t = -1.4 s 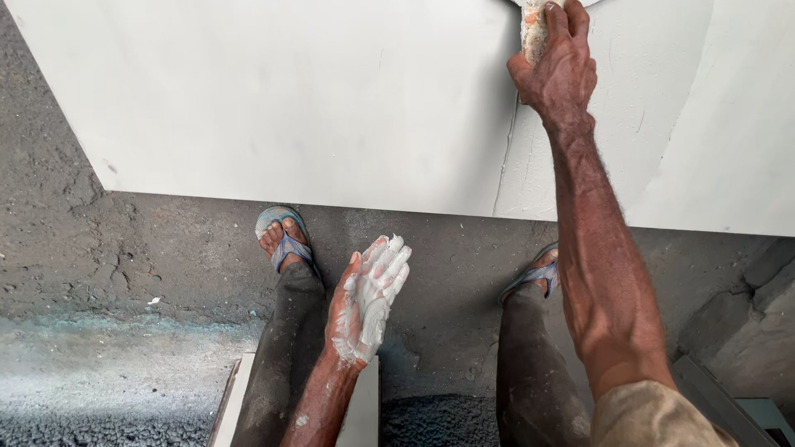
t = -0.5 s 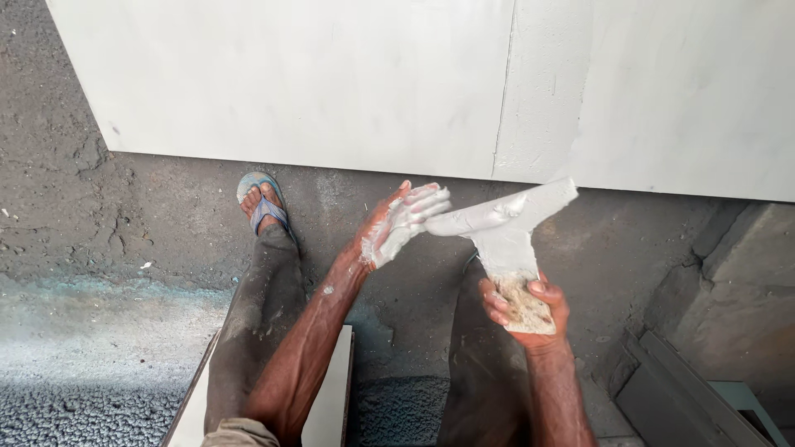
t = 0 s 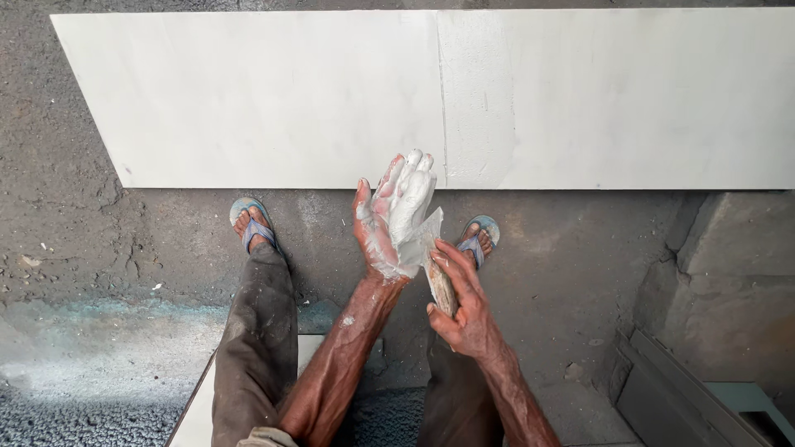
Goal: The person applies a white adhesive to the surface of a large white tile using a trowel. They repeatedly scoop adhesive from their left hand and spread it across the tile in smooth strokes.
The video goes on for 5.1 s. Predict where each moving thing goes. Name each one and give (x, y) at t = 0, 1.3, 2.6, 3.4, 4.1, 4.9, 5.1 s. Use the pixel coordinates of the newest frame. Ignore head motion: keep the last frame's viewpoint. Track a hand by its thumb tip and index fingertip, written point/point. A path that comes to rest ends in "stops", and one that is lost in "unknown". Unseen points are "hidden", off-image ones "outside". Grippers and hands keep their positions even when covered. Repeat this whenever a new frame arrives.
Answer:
putty-covered T-shaped scraper trowel: (430, 255) (537, 302) (515, 39) (489, 179) (404, 269) (535, 116) (555, 26)
left hand: (361, 188)/(404, 163) (409, 208)/(476, 235) (389, 214)/(414, 214) (383, 211)/(408, 209) (369, 227)/(395, 218) (346, 207)/(393, 196) (341, 202)/(384, 192)
right hand: (433, 309)/(437, 258) (601, 345)/(514, 314) (505, 54)/(524, 19) (465, 205)/(488, 183) (408, 309)/(410, 269) (537, 157)/(546, 123) (591, 71)/(576, 29)

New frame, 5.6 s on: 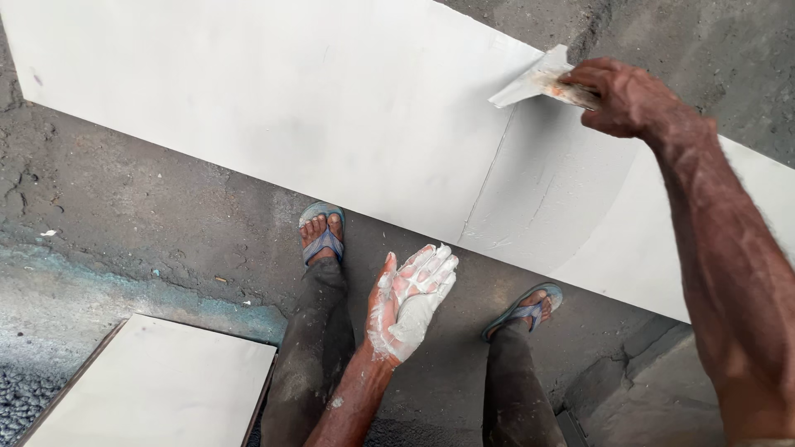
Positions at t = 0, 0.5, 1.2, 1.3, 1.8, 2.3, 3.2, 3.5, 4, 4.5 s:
putty-covered T-shaped scraper trowel: (547, 82) (429, 95) (596, 212) (596, 146) (566, 68) (563, 64) (502, 283) (575, 364) (524, 359) (539, 429)
left hand: (387, 256)/(432, 250) (309, 259)/(350, 230) (403, 244)/(450, 241) (403, 249)/(448, 243) (391, 246)/(435, 237) (389, 244)/(434, 236) (410, 266)/(414, 246) (462, 286)/(501, 286) (463, 285)/(511, 273) (507, 334)/(509, 339)
right hand: (594, 120)/(574, 83) (445, 155)/(437, 98) (606, 234)/(600, 212) (581, 178)/(591, 155) (539, 102)/(575, 69) (539, 100)/(576, 66) (499, 317)/(508, 284) (584, 414)/(555, 356) (531, 391)/(531, 340) (591, 432)/(536, 429)

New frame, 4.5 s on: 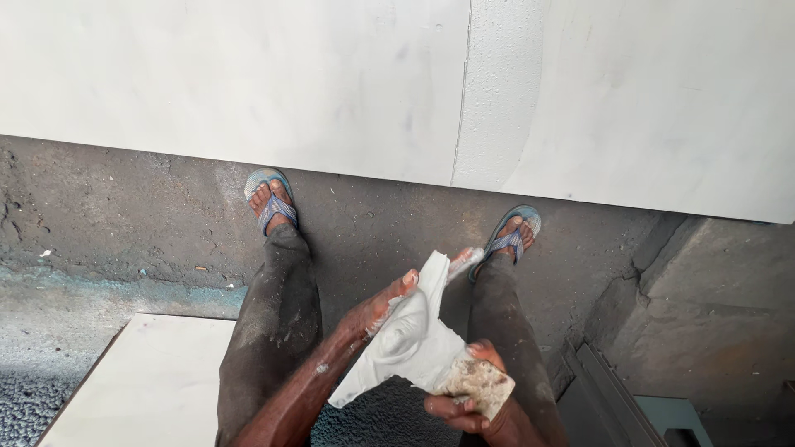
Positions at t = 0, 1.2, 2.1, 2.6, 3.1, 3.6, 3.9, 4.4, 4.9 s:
putty-covered T-shaped scraper trowel: (420, 348) (552, 23) (512, 184) (426, 258) (428, 280) (491, 11) (484, 11) (485, 12) (457, 180)
left hand: (398, 266)/(427, 277) (369, 220)/(390, 218) (371, 228)/(390, 223) (368, 223)/(391, 227) (331, 211)/(379, 198) (326, 206)/(363, 197) (319, 202)/(357, 192) (312, 202)/(351, 192) (302, 212)/(341, 199)
right hand: (475, 342)/(417, 348) (535, 61)/(570, 18) (482, 211)/(513, 189) (421, 303)/(437, 259) (431, 316)/(432, 274) (480, 44)/outside (475, 41)/outside (478, 36)/outside (445, 214)/(464, 185)

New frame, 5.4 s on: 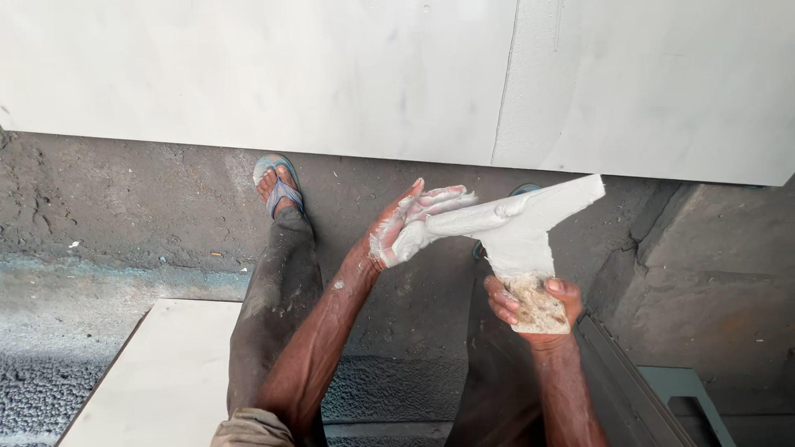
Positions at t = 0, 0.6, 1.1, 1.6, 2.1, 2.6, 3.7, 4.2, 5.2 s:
putty-covered T-shaped scraper trowel: (517, 242) (543, 265) (757, 418) (702, 439) (652, 112) outside (568, 132) (507, 197) (537, 41)
left hand: (415, 179)/(460, 192) (465, 177)/(533, 144) outside (683, 220)/outside (434, 212)/(460, 202) (430, 213)/(451, 212) (433, 212)/(453, 208) (428, 212)/(438, 206) (411, 201)/(440, 192)
right hand: (552, 285)/(502, 254) (553, 307)/(557, 252) outside/(732, 387) (784, 441)/outside (650, 157)/(655, 102) (574, 35)/outside (545, 169)/(572, 135) (494, 229)/(515, 198) (522, 99)/(549, 52)

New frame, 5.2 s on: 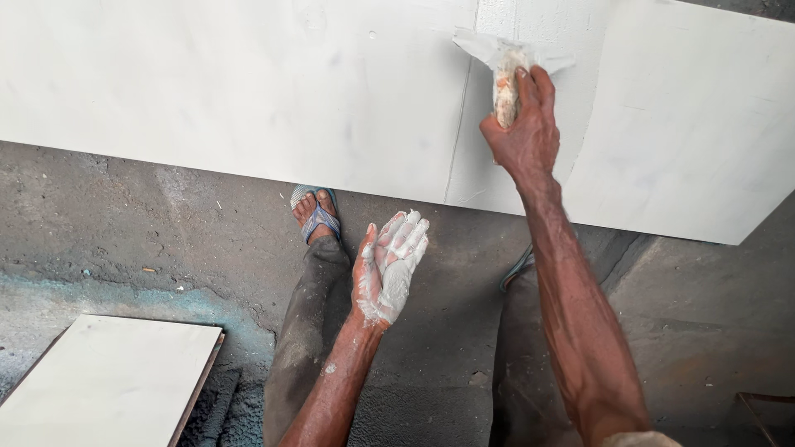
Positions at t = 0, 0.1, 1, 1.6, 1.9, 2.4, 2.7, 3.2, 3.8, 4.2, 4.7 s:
putty-covered T-shaped scraper trowel: (509, 65) (475, 44) (646, 12) (507, 3) (502, 2) (495, 50) (474, 170) (518, 285) (527, 316) (576, 322) (655, 181)
left hand: (367, 229)/(402, 217) (368, 228)/(401, 216) (350, 227)/(384, 215) (352, 228)/(388, 215) (350, 228)/(386, 213) (332, 230)/(368, 215) (323, 233)/(360, 218) (402, 234)/(431, 229) (441, 245)/(499, 207) (588, 243)/(594, 232) (461, 263)/(464, 248)
right hand: (492, 124)/(522, 77) (470, 111)/(487, 52) (616, 73)/(657, 12) (485, 58)/(517, 13) (480, 52)/(511, 6) (481, 97)/(506, 57) (462, 208)/(481, 179) (553, 329)/(518, 284) (532, 360)/(527, 308) (618, 361)/(574, 305) (666, 223)/(645, 185)

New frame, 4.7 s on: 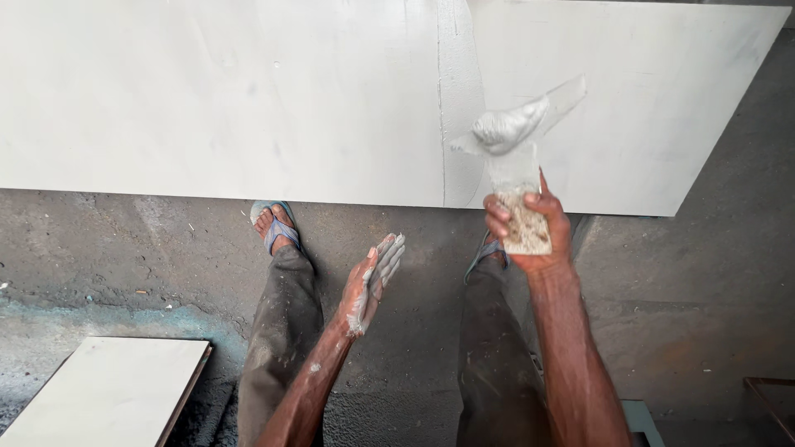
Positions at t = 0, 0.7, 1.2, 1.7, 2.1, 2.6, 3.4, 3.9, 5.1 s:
putty-covered T-shaped scraper trowel: (514, 159) (507, 37) (508, 62) (500, 191) (462, 232) (367, 296) (460, 31) (458, 34) (468, 264)
left hand: (370, 252)/(389, 241) (352, 255)/(377, 251) (352, 254)/(377, 250) (360, 257)/(383, 251) (356, 254)/(378, 251) (327, 246)/(362, 234) (300, 226)/(340, 216) (300, 224)/(340, 214) (359, 233)/(370, 218)
right hand: (526, 196)/(510, 164) (499, 81)/(522, 39) (494, 107)/(520, 64) (480, 222)/(503, 195) (449, 265)/(467, 233) (365, 342)/(373, 298) (447, 78)/(470, 35) (452, 78)/(470, 35) (466, 292)/(478, 256)

